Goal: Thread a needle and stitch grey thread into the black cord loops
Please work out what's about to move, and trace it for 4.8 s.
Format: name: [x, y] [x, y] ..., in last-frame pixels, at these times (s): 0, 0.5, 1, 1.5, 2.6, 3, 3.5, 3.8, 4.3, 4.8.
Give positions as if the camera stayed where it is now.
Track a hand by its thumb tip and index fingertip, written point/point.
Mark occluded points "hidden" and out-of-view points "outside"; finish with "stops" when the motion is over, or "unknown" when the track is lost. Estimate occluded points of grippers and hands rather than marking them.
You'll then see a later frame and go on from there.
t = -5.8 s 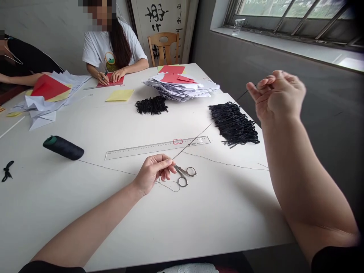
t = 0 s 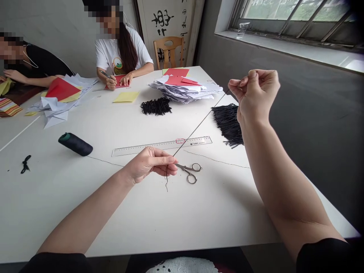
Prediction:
black cord: [198, 127] [211, 128] [221, 125] [195, 142] stops
small metal scissors: [188, 170] [188, 170] [188, 170] [188, 170] [185, 175] [185, 176] [185, 179] [184, 178] [182, 177] [194, 172]
thin grey thread: [118, 165] [119, 164] [119, 164] [118, 165] [121, 166] [122, 166] [123, 166] [122, 166] [122, 166] [143, 166]
left hand: [176, 158]/[176, 163] [178, 167]/[176, 171] [176, 177]/[174, 181] [171, 168]/[170, 171] [172, 159]/[172, 162] [175, 163]/[174, 167] [175, 162]/[174, 166] [175, 160]/[174, 164] stops
right hand: [251, 74]/[254, 75] [299, 61]/[302, 61] [312, 58]/[314, 58] [191, 96]/[190, 98] [189, 186]/[190, 183] [186, 185]/[192, 186] [187, 189]/[195, 189] [185, 189]/[194, 187] [185, 186]/[190, 189] [200, 178]/[200, 177]

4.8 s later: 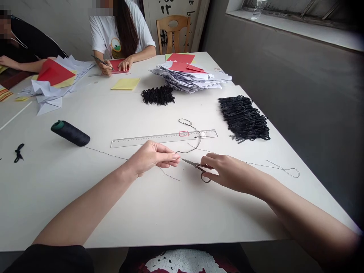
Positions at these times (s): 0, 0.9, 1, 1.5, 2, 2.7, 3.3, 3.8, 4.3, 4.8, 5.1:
black cord: [200, 136] [165, 131] [165, 130] [166, 137] [177, 135] [177, 141] [179, 138] [178, 140] [178, 138] [175, 139] [174, 134]
thin grey thread: [159, 168] [159, 168] [159, 168] [143, 160] [133, 160] [132, 162] [135, 161] [135, 161] [131, 160] [158, 160] [158, 157]
left hand: [181, 155]/[180, 158] [137, 112]/[136, 116] [133, 112]/[135, 111] [144, 120]/[146, 125] [179, 145]/[171, 132] [174, 140]/[171, 142] [179, 147]/[176, 148] [185, 151]/[186, 151] [171, 136]/[173, 138] [168, 135]/[169, 137] [163, 130]/[164, 133]
right hand: [204, 173]/[204, 172] [198, 164]/[196, 164] [193, 156]/[192, 158] [178, 182]/[180, 177] [190, 157]/[188, 161] [188, 139]/[191, 144] [185, 141]/[185, 148] [182, 144]/[181, 148] [167, 162]/[163, 151] [170, 156]/[171, 160] [178, 161]/[177, 164]

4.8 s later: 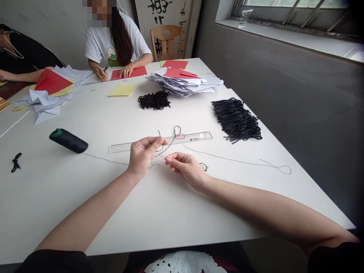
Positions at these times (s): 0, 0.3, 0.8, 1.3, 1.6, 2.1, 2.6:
thin grey thread: [155, 163] [154, 161] [132, 166] stops
left hand: [163, 139]/[165, 140] [158, 134]/[160, 137] [176, 150]/[177, 155] [172, 148]/[173, 152] [174, 149]/[176, 153] stops
right hand: [166, 159]/[168, 163] [174, 164]/[173, 167] [182, 149]/[179, 152] [176, 143]/[173, 148] [174, 147]/[174, 151] [175, 148]/[176, 153] [174, 147]/[169, 147]

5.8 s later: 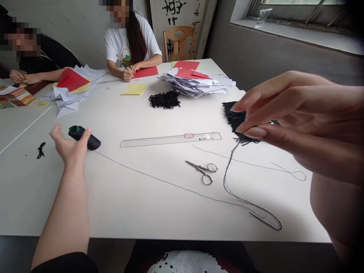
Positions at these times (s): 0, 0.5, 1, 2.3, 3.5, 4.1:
black cord: [227, 190] [222, 186] [212, 182] [193, 133] [193, 133] [190, 137]
thin grey thread: hidden [185, 184] [185, 176] [161, 177] [167, 179] [168, 179]
left hand: [93, 130]/[63, 124] [195, 140]/[196, 144] [199, 151]/[201, 156] [176, 157]/[175, 161] [179, 158]/[177, 163] [177, 153]/[177, 157]
right hand: [252, 131]/[251, 134] [189, 130]/[192, 133] [209, 122]/[210, 127] [206, 100]/[204, 100] [182, 144]/[183, 147] [225, 182]/[208, 172]

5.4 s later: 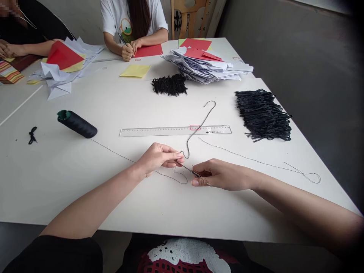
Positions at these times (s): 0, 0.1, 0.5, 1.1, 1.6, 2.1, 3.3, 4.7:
black cord: [198, 128] [198, 128] [199, 128] [183, 136] [173, 114] [180, 125] [181, 125] [176, 125]
small metal scissors: [194, 173] [198, 177] [208, 177] [212, 182] stops
left hand: [185, 154]/[184, 159] [185, 153]/[184, 159] [182, 148]/[182, 154] [147, 118]/[144, 123] [124, 113]/[123, 116] [135, 122]/[134, 125] [137, 122]/[136, 125] [123, 124]/[118, 124]
right hand: [190, 183]/[211, 179] [195, 187]/[212, 183] [217, 183]/[217, 181] [184, 143]/[181, 146] [224, 111]/[223, 117] [231, 127]/[228, 123] [226, 135]/[226, 126] [226, 132]/[227, 127]

